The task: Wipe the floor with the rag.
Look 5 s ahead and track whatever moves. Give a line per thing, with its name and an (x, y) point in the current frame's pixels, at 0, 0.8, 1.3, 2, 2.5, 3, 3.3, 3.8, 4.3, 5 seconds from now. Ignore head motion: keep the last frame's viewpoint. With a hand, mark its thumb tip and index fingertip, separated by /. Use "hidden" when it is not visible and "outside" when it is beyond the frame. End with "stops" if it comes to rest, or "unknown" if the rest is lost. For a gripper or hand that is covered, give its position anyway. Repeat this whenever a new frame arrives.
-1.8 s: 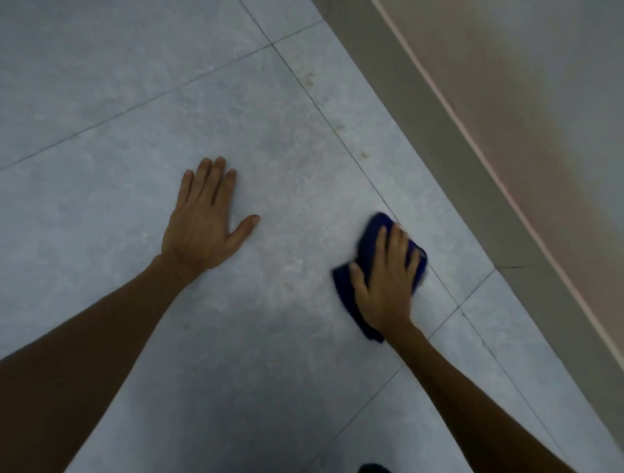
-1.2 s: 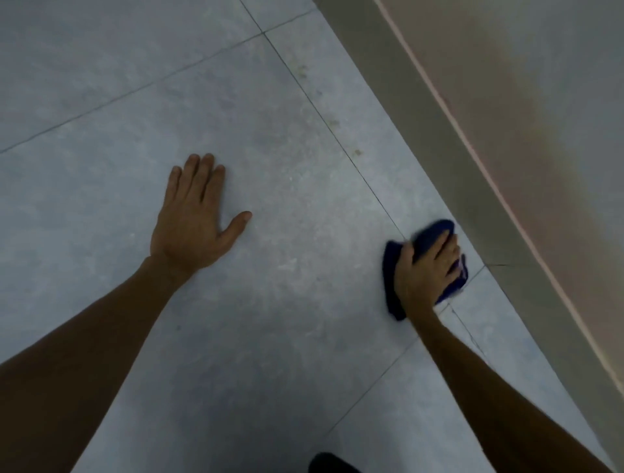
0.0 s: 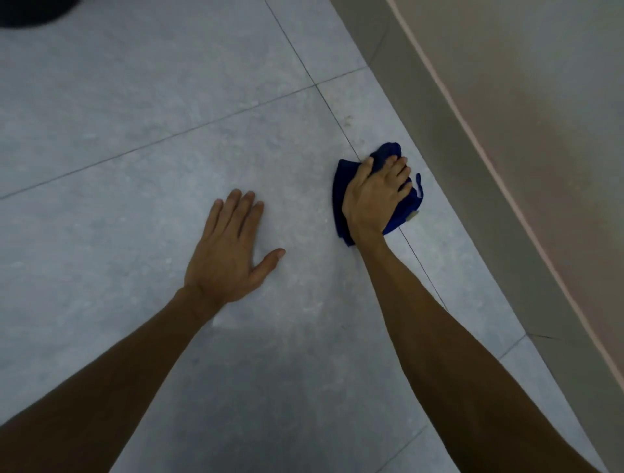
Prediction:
dark blue rag: (376, 193) (349, 167) (372, 181) (342, 126) (335, 126) (335, 113) (357, 170) (357, 128) (344, 103) (300, 105)
left hand: (279, 246)/(253, 201) (263, 228)/(231, 190) (199, 195)/(158, 156) (202, 194)/(159, 155) (201, 193)/(159, 155) (195, 192)/(160, 157) (193, 191)/(158, 156) (194, 192)/(159, 158) (188, 189)/(157, 156) (183, 186)/(157, 156)
right hand: (373, 163)/(398, 159) (314, 158)/(343, 128) (347, 180)/(352, 142) (311, 111)/(331, 79) (302, 104)/(331, 78) (306, 91)/(340, 69) (331, 158)/(352, 131) (331, 115)/(355, 90) (318, 89)/(338, 60) (264, 98)/(288, 64)

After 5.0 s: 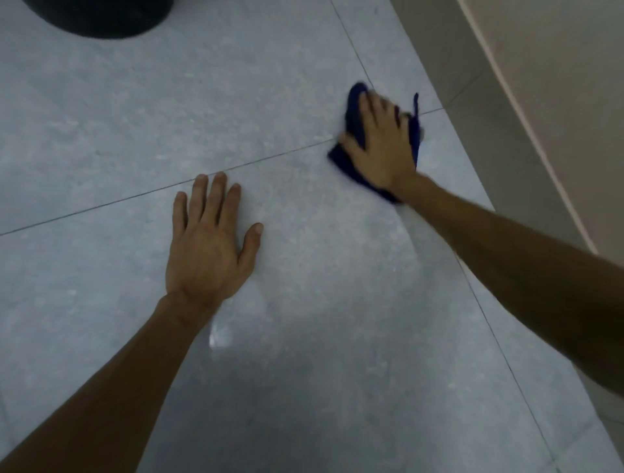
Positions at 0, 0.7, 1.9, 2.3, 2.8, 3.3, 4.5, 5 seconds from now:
dark blue rag: (376, 143) (403, 212) (373, 120) (401, 151) (371, 176) (354, 160) (293, 198) (284, 170)
left hand: (254, 221)/(228, 184) (254, 221)/(227, 186) (249, 222)/(228, 186) (210, 225)/(171, 181) (192, 218)/(147, 174) (183, 214)/(145, 175) (174, 228)/(149, 187) (181, 246)/(150, 205)
right hand: (343, 133)/(368, 99) (375, 216)/(380, 173) (335, 105)/(364, 73) (367, 140)/(388, 104) (340, 185)/(346, 138) (321, 162)/(334, 119) (251, 203)/(271, 160) (238, 168)/(262, 125)

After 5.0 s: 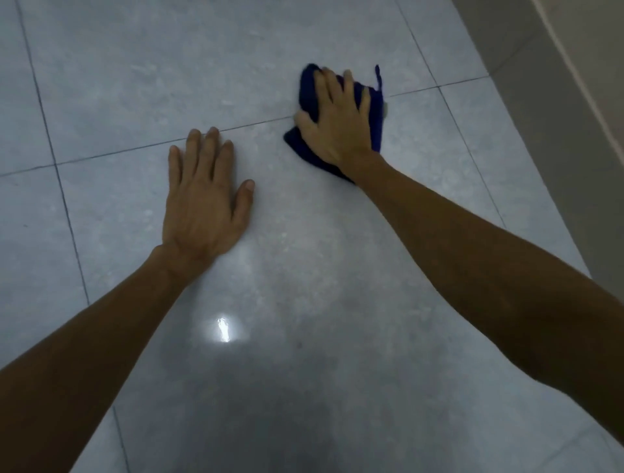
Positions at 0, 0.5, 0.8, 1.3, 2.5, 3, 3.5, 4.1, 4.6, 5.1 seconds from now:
dark blue rag: (336, 122) (348, 117) (381, 270) (434, 328) (551, 306) (563, 324) (553, 341) (567, 337) (580, 365) (599, 407)
left hand: (245, 179)/(219, 141) (240, 173)/(212, 137) (262, 198)/(247, 154) (313, 253)/(306, 204) (355, 246)/(346, 200) (355, 246)/(348, 201) (353, 241)/(347, 197) (411, 309)/(404, 254) stops
right hand: (297, 114)/(318, 79) (309, 114)/(332, 74) (345, 279)/(354, 224) (385, 319)/(414, 274) (531, 280)/(575, 278) (537, 300)/(576, 293) (523, 315)/(561, 303) (542, 308)/(581, 305) (555, 333)/(597, 332) (579, 371)/(619, 371)

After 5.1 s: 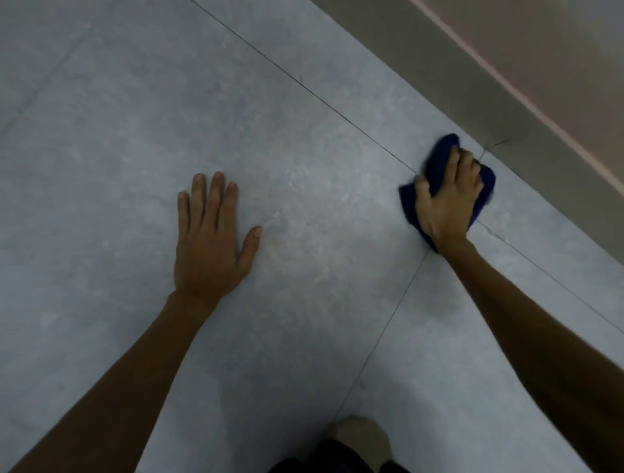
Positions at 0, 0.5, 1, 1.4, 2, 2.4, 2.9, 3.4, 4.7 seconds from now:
dark blue rag: (448, 192) (439, 189) (434, 174) (491, 213) (459, 165) (440, 146) (260, 50) (309, 102) (229, 295)
left hand: (254, 223)/(224, 182) (261, 231)/(238, 190) (256, 226)/(234, 188) (260, 226)/(235, 187) (253, 224)/(224, 184) (257, 220)/(225, 179) (248, 215)/(213, 178) (118, 295)/(55, 273) (100, 311)/(45, 284)
right hand: (422, 175)/(455, 152) (411, 179)/(438, 153) (409, 159)/(440, 135) (474, 198)/(498, 194) (442, 166)/(465, 143) (415, 144)/(436, 123) (224, 64)/(238, 18) (266, 105)/(302, 59) (216, 336)/(192, 278)

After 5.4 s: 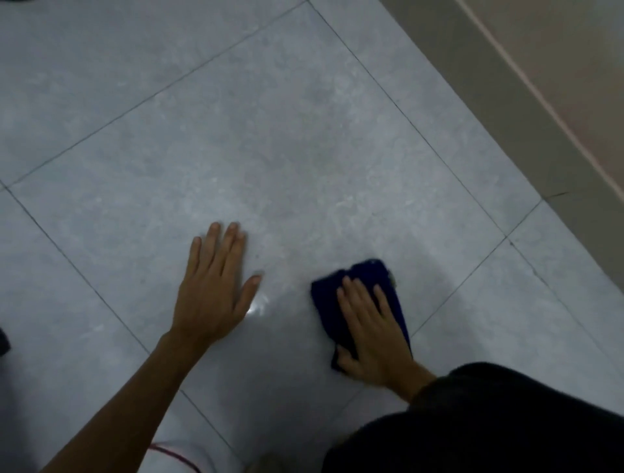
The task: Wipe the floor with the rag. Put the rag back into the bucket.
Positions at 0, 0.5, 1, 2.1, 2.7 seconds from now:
dark blue rag: (360, 315) (321, 234) (322, 235) outside outside
left hand: (256, 273)/(236, 231) (287, 255)/(274, 226) (336, 265)/(295, 250) outside outside
right hand: (339, 346)/(340, 292) (290, 246)/(304, 205) (322, 205)/(302, 192) outside outside

